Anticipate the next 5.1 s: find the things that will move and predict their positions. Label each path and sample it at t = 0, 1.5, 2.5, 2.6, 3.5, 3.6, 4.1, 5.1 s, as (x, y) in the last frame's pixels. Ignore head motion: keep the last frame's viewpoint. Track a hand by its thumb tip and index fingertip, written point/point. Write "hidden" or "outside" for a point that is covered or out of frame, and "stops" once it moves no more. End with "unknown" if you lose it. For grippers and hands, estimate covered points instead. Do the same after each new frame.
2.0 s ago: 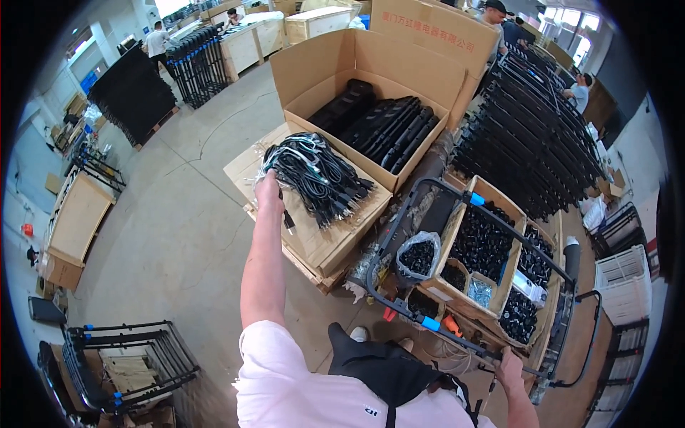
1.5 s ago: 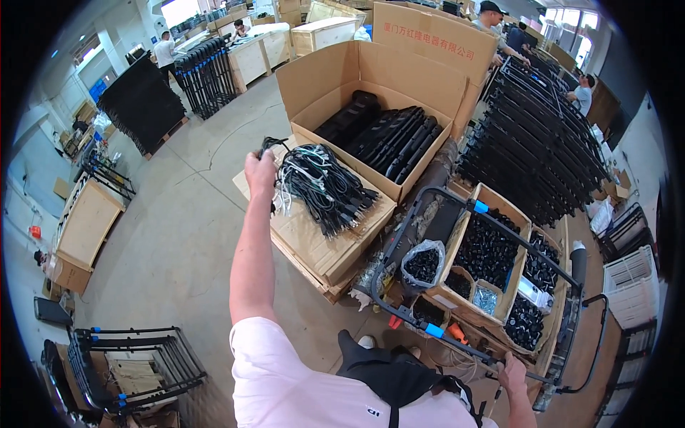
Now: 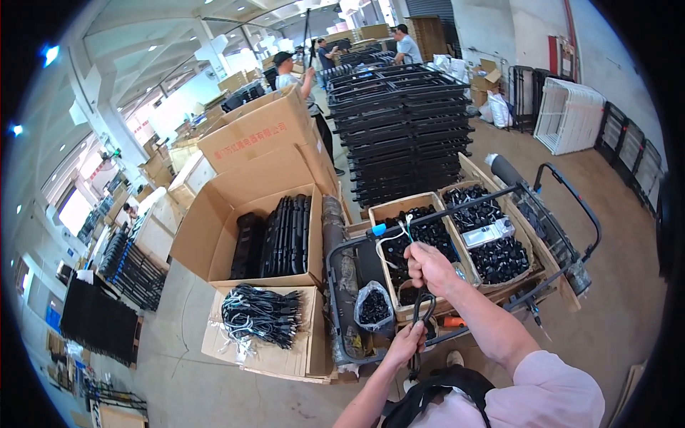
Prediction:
black power cord with white and green wire ends: (421, 305) (486, 341) (428, 370) (428, 371) (393, 379) (391, 378) (390, 380) (385, 381)
left hand: (422, 322)/(426, 333) (441, 342)/(420, 329) (420, 361)/(423, 360) (418, 362)/(420, 361) (374, 369)/(380, 369) (371, 370)/(377, 370) (378, 366)/(386, 366) (375, 366)/(383, 367)
right hand: (414, 244)/(408, 258) (482, 317)/(473, 329) (440, 366)/(434, 367) (436, 369)/(429, 367) (396, 372)/(397, 384) (397, 376)/(398, 386) (397, 378)/(398, 388) (391, 378)/(391, 387)

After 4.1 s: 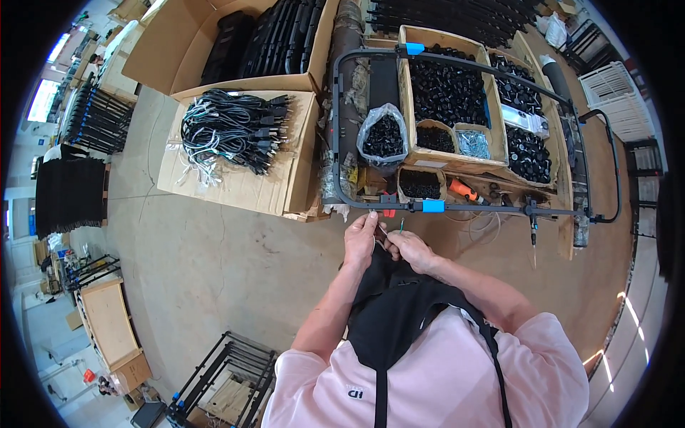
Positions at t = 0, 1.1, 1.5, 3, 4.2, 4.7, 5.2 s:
black power cord with white and green wire ends: (382, 235) (376, 236) (368, 229) (373, 197) (365, 187) (369, 184) (371, 186)
left hand: (373, 214)/(381, 216) (369, 214)/(378, 217) (354, 246)/(354, 242) (368, 227)/(372, 226) (373, 213)/(375, 216) stops
right hand: (390, 236)/(388, 248) (383, 234)/(380, 245) (379, 222)/(375, 233) (377, 129)/(372, 139) (352, 149)/(354, 153) (393, 124)/(395, 121) (392, 115)/(396, 112)

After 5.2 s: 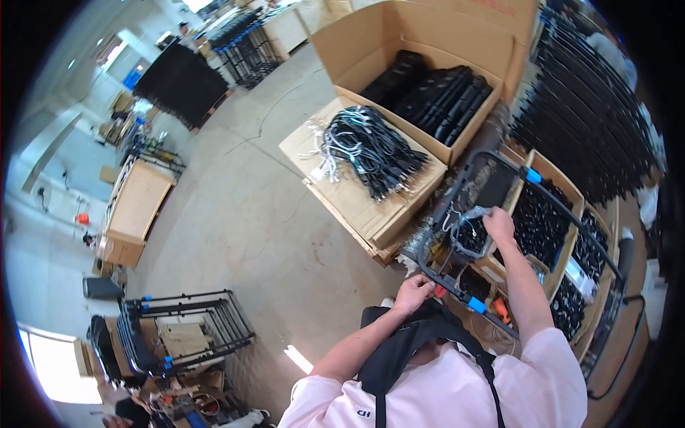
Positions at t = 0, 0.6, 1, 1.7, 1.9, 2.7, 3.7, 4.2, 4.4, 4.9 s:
black power cord with white and green wire ends: (439, 262) (444, 262) (442, 269) (435, 277) (439, 276) (416, 288) (413, 285) (412, 285) (414, 286) (421, 286)
small black plastic cord clip: hidden (491, 230) (460, 306) (426, 289) (429, 289) (418, 286) stops
left hand: (431, 283)/(431, 286) (430, 284)/(429, 287) (428, 284)/(427, 289) (427, 283)/(425, 284) (430, 282)/(428, 287) (414, 294)/(416, 291) (413, 293)/(418, 293) (415, 291)/(415, 296) stops
right hand: (485, 217)/(489, 216) (490, 233)/(489, 229) (468, 304)/(462, 300) (431, 287)/(429, 287) (432, 287)/(428, 288) (424, 283)/(420, 279) (421, 289)/(417, 284) (419, 288)/(419, 285) (419, 287)/(420, 284) (430, 307)/(445, 297)

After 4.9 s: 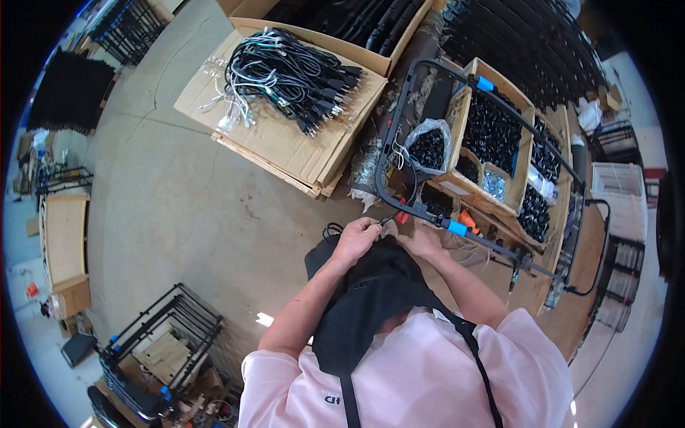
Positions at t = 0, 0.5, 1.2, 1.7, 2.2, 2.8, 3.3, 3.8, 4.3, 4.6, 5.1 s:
black power cord with white and green wire ends: (387, 218) (391, 221) (370, 210) (367, 199) (380, 199) (367, 216) (364, 217) (364, 221) (366, 218) (357, 218) (367, 221)
red-handled pliers: (404, 212) (410, 217) (392, 245) (391, 244) (392, 250) (394, 248) (400, 248) (404, 246) (411, 244) (408, 249) (407, 253)
small black plastic cord clip: (381, 223) (395, 225) (384, 218) hidden hidden hidden hidden hidden hidden hidden hidden
left hand: (380, 228)/(381, 233) (388, 229)/(392, 231) (383, 220)/(387, 217) (382, 217)/(385, 215) (381, 215)/(385, 213) (425, 187)/(418, 181) (415, 192)/(400, 185) (417, 188)/(401, 185) (417, 183)/(403, 182) stops
right hand: (400, 236)/(412, 222) (394, 218)/(401, 219) (390, 261)/(399, 242) (385, 263)/(402, 234) (375, 270)/(403, 239) (373, 264)/(402, 237) (380, 259)/(403, 235) (382, 248)/(402, 232) (378, 247)/(403, 228) (382, 260)/(399, 226) (386, 263)/(387, 255)

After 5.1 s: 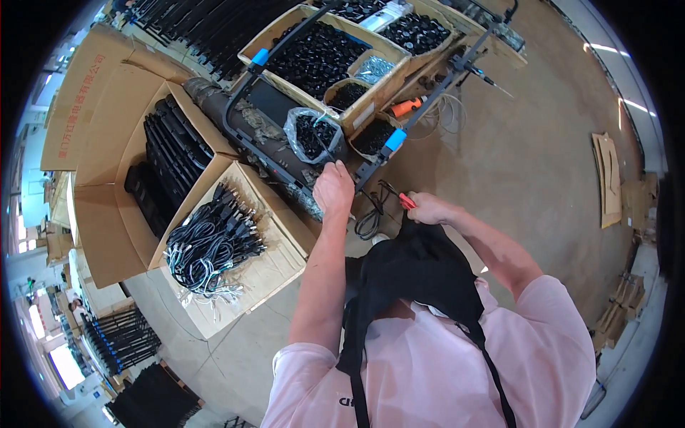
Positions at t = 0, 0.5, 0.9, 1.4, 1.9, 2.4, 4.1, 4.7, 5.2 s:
black power cord with white and green wire ends: (371, 212) (365, 225) stops
red-handled pliers: (404, 199) (375, 180) (365, 178) stops
black vented plastic cover: hidden (158, 157) (160, 145) (154, 155) (172, 140) (281, 138) (278, 144) stops
orange pneumatic screwdriver: (406, 107) (406, 107) (406, 107) (406, 107) (406, 107) (406, 107) (406, 107) (415, 97) (458, 109)
left hand: (340, 162)/(338, 175) (336, 168)/(329, 169) (192, 174)/(185, 179) (176, 185)/(171, 196) (212, 185)/(207, 184) (317, 187)/(295, 193) (371, 158)/(377, 151) (378, 141)/(375, 145) (376, 130)/(381, 139)
right hand: (411, 216)/(406, 210) (368, 194)/(372, 193) (380, 187)/(382, 189) (445, 157)/(441, 158) (345, 97)/(337, 96) (324, 157)/(320, 140) (413, 126)/(410, 133) (407, 102)/(408, 107) (446, 118)/(442, 115)

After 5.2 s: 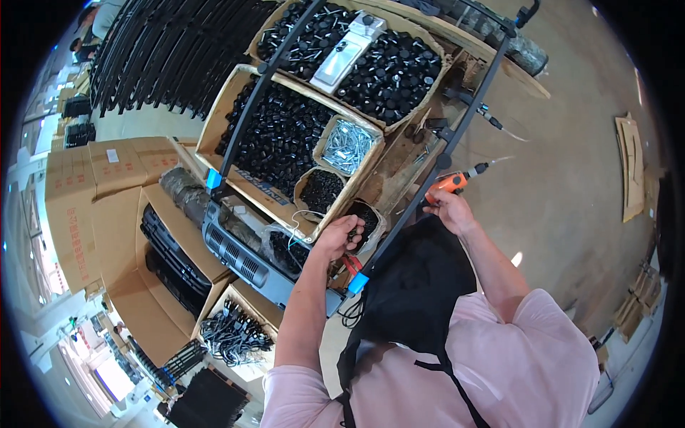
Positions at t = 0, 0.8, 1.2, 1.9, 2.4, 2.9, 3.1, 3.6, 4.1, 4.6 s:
black vented plastic cover: (255, 270) (255, 270) (255, 270) (255, 270) (255, 270) (263, 274) (264, 262) (266, 259) stops
orange pneumatic screwdriver: (447, 186) (364, 274) (313, 305) (283, 329) (210, 325) (208, 324) (206, 324) (206, 323) (214, 322) (218, 323)
left hand: (354, 216)/(360, 224) (318, 228)/(326, 220) (302, 247)/(309, 239) (294, 272)/(298, 260) (287, 285)/(289, 275) (261, 303)/(263, 293) (266, 287)/(261, 283) (271, 286)/(265, 281) stops
right hand: (433, 191)/(432, 178) (369, 257)/(349, 225) (328, 274)/(297, 261) (314, 290)/(278, 285) (237, 297)/(213, 282) (232, 300)/(214, 286) (233, 301)/(215, 285) (234, 301)/(216, 287) (242, 302)/(228, 294) (244, 300)/(228, 292)

